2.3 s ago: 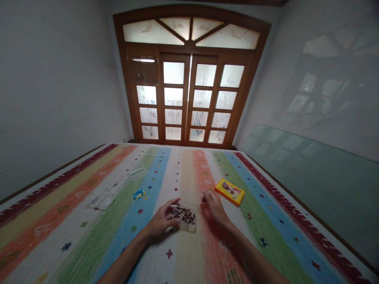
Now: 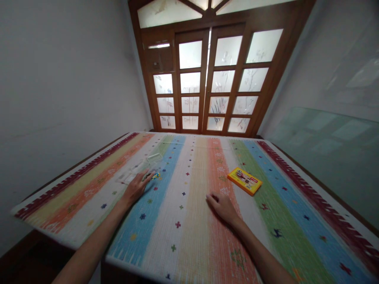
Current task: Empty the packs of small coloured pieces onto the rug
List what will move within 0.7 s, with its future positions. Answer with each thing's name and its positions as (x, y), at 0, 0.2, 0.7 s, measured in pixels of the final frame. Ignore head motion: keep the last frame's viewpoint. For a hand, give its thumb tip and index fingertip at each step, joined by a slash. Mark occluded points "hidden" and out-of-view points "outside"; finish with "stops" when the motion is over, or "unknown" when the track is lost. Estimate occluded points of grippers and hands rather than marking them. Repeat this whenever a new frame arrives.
left hand: (145, 181)/(154, 174) (145, 183)/(156, 177) (139, 175)/(145, 166)

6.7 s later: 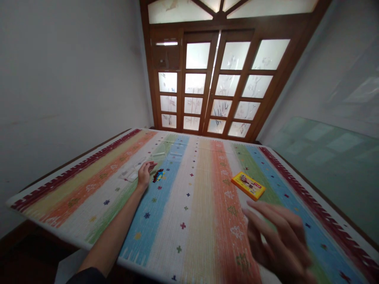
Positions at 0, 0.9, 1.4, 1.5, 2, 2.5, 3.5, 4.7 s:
yellow hinged plastic case: (248, 186) (244, 182) (241, 185) (237, 188) (223, 218) (217, 226) (205, 210) (140, 161)
left hand: (149, 163)/(155, 162) (165, 172)/(165, 172) (166, 173)/(167, 169) (171, 176)/(173, 172) (208, 205)/(211, 193) (202, 208)/(206, 206) (196, 204)/(197, 194) (143, 175)/(141, 164)
right hand: (251, 228)/(243, 217) (243, 189)/(242, 180) (239, 193)/(242, 186) (235, 197)/(237, 189) (234, 186)/(229, 186) (223, 211)/(222, 210) (216, 202)/(216, 204) (214, 208)/(215, 215)

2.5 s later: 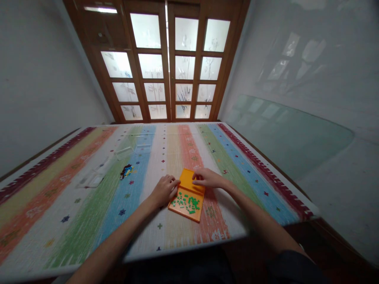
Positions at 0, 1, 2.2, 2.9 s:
yellow hinged plastic case: (188, 196) (177, 187) (98, 162) (113, 158)
left hand: (176, 186)/(180, 184) (169, 185)/(170, 176) (107, 176)/(101, 165) (114, 176)/(114, 161)
right hand: (193, 183)/(193, 182) (187, 177)/(187, 179) (186, 183)/(188, 188) (185, 185)/(187, 189)

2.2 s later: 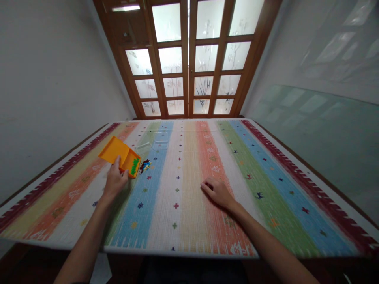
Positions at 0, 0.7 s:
yellow hinged plastic case: (121, 156) (133, 153)
left hand: (128, 169)/(124, 159) (134, 170)/(134, 156)

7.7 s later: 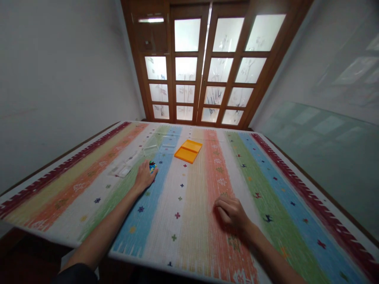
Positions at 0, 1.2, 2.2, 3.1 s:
pile of small coloured pieces: (152, 167) (156, 165) stops
left hand: (156, 168)/(152, 161) (162, 169)/(160, 160) (164, 164)/(166, 164) (165, 165)/(165, 162)

